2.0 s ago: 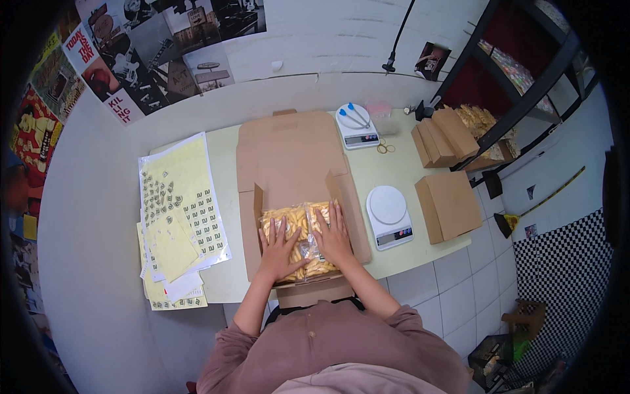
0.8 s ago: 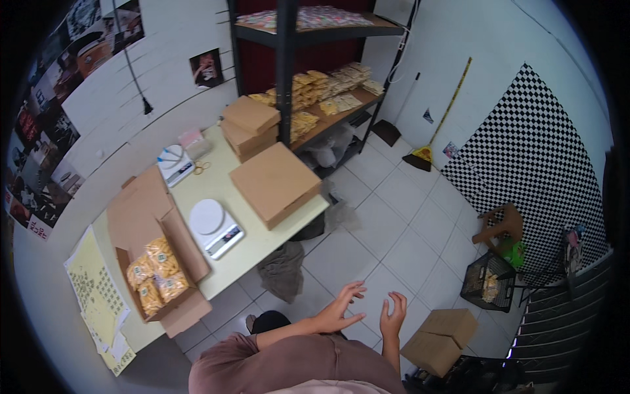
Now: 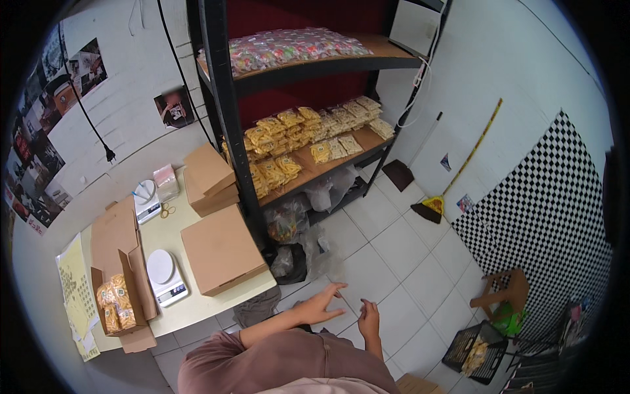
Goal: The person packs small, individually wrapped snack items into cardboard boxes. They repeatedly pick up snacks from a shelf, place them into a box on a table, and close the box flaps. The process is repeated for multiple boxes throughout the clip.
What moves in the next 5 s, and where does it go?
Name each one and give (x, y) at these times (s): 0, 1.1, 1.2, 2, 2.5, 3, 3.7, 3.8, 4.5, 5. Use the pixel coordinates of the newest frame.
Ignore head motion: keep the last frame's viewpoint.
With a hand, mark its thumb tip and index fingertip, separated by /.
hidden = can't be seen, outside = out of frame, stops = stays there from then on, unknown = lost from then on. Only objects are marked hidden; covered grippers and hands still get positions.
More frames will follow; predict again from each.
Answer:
clear bag of yellow snacks: (321, 152) (317, 157) (317, 157) (278, 340) outside (141, 358) (123, 315) (123, 315) (132, 314) (129, 315)
left hand: (342, 312)/(343, 285) (324, 262)/(298, 262) (324, 264)/(299, 263) (282, 348)/(277, 343) outside (150, 366)/(139, 368) (123, 328)/(118, 314) (124, 328)/(119, 314) (129, 323)/(126, 310) (114, 314)/(105, 298)
right hand: (361, 310)/(364, 298) (324, 164)/(325, 169) (324, 164)/(326, 168) (297, 323)/(298, 323) (257, 388)/(249, 385) (145, 351)/(138, 343) (126, 309)/(117, 299) (127, 311)/(119, 301) (142, 341)/(128, 323) (129, 328)/(127, 313)

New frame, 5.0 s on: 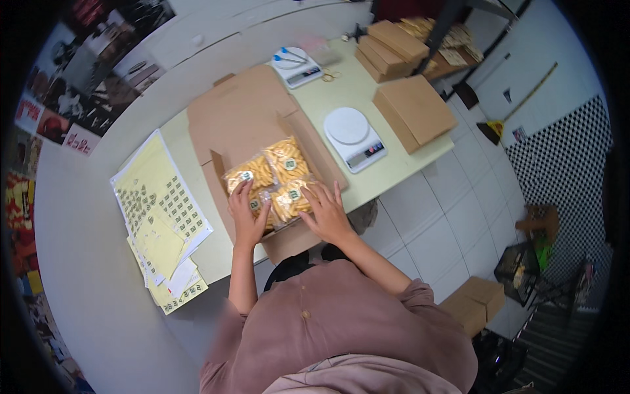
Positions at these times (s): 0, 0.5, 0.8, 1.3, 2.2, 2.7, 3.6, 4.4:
cardboard mailer box of snacks: (261, 158) (260, 166) (270, 163) (270, 167) (263, 165) (258, 163) (271, 178) (269, 188)
left hand: (268, 203)/(252, 182) (217, 187)/(217, 183) (223, 172)/(229, 168) (226, 171)/(232, 167) (224, 172)/(225, 171) (212, 176)/(209, 178) (252, 207)/(234, 191) (279, 236)/(236, 207)
right hand: (301, 214)/(304, 190) (302, 146)/(308, 138) (298, 125)/(300, 126) (294, 132)/(293, 135) (300, 117)/(300, 114) (300, 133)/(299, 123) (304, 167)/(307, 143) (308, 217)/(314, 182)

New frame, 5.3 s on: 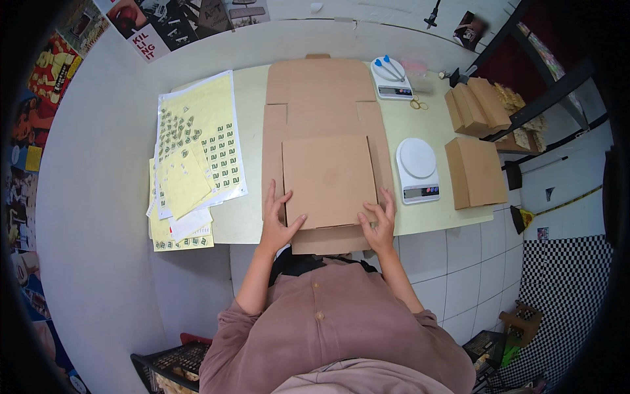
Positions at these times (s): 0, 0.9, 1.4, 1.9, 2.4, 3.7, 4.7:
cardboard mailer box of snacks: (330, 183) (334, 179) (499, 182) (495, 166) stops
foldable cardboard box blank: (321, 113) (321, 113) (321, 113) (321, 113) (321, 113) (326, 151) (326, 145)
left hand: (304, 218)/(288, 188) (293, 211)/(283, 198) (464, 224)/(464, 189) (477, 197)/(462, 173) (480, 187)/(459, 173) (276, 191)/(269, 183) (293, 187)/(284, 187)
right hand: (360, 214)/(367, 203) (365, 210)/(377, 194) (512, 212)/(509, 205) (514, 191)/(508, 186) (513, 192)/(505, 188) (378, 202)/(391, 189) (369, 187)/(370, 186)

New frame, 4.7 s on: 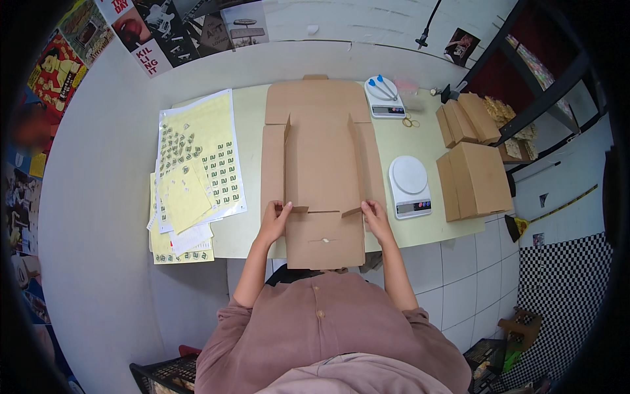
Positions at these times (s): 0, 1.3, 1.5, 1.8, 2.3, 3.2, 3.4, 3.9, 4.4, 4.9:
foldable cardboard box blank: (321, 163) (319, 155) (321, 154) (321, 148) (311, 149) (315, 153) (314, 152) (312, 140) (312, 118) (328, 109)
left hand: (290, 203)/(282, 203) (293, 204)/(286, 204) (295, 206)/(286, 205) (283, 200)/(282, 201) (263, 131)/(286, 140) (275, 128)/(270, 122) (276, 123)/(274, 117) (271, 113)/(266, 102) (270, 91)/(252, 82) (323, 186)/(306, 161)
right hand: (363, 203)/(364, 202) (338, 212)/(337, 196) (339, 208)/(336, 205) (325, 217)/(322, 216) (321, 229)/(320, 229) (314, 248)/(312, 245) (312, 248)/(314, 246) (314, 235)/(316, 235) (311, 200)/(310, 198) (336, 253)/(341, 254)

